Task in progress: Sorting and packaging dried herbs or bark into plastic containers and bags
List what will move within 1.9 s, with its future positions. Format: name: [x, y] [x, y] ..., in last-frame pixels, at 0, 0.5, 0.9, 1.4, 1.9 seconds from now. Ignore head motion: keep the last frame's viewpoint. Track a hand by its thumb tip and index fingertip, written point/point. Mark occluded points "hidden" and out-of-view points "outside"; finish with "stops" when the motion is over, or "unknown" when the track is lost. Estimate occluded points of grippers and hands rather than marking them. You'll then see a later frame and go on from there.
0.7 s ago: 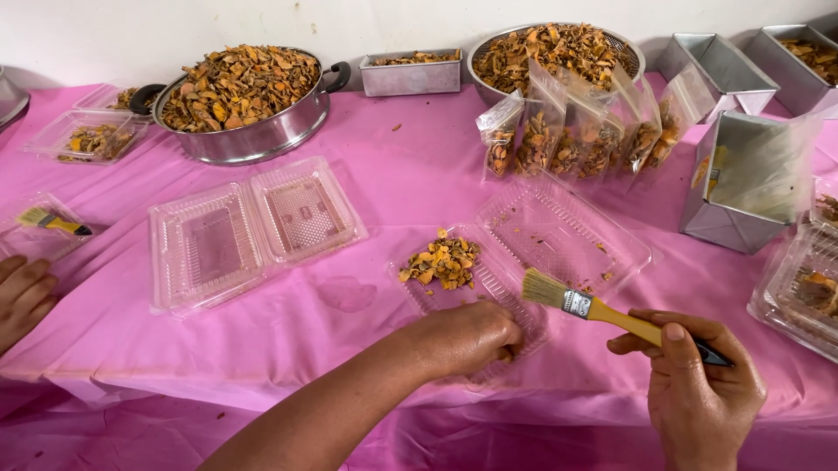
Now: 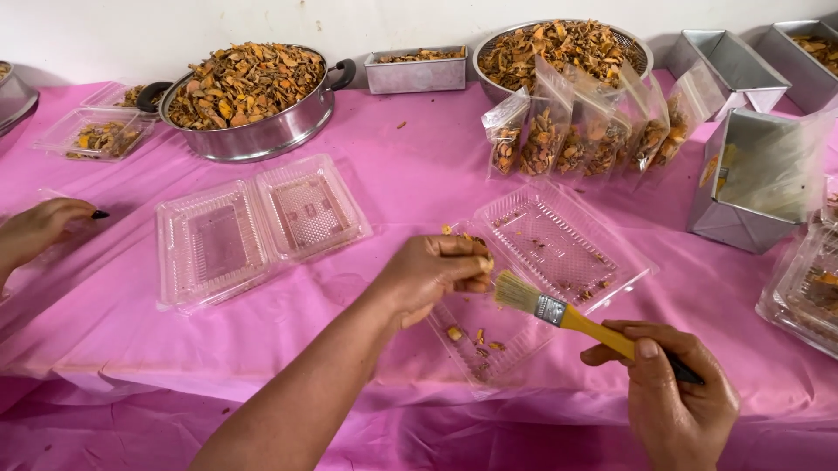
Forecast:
yellow-handled paintbrush: [589, 327] [607, 324] [602, 328] [601, 328] [566, 331]
pinch of dried orange herb pieces: [486, 266] [465, 248] hidden hidden hidden
left hand: [488, 264]/[492, 260] [425, 267]/[471, 241] [470, 347]/[462, 351] [464, 354]/[467, 356] [468, 370]/[483, 377]
right hand: [643, 344]/[627, 338] [664, 338]/[648, 331] [658, 342]/[645, 331] [657, 345]/[645, 332] [609, 352]/[597, 341]

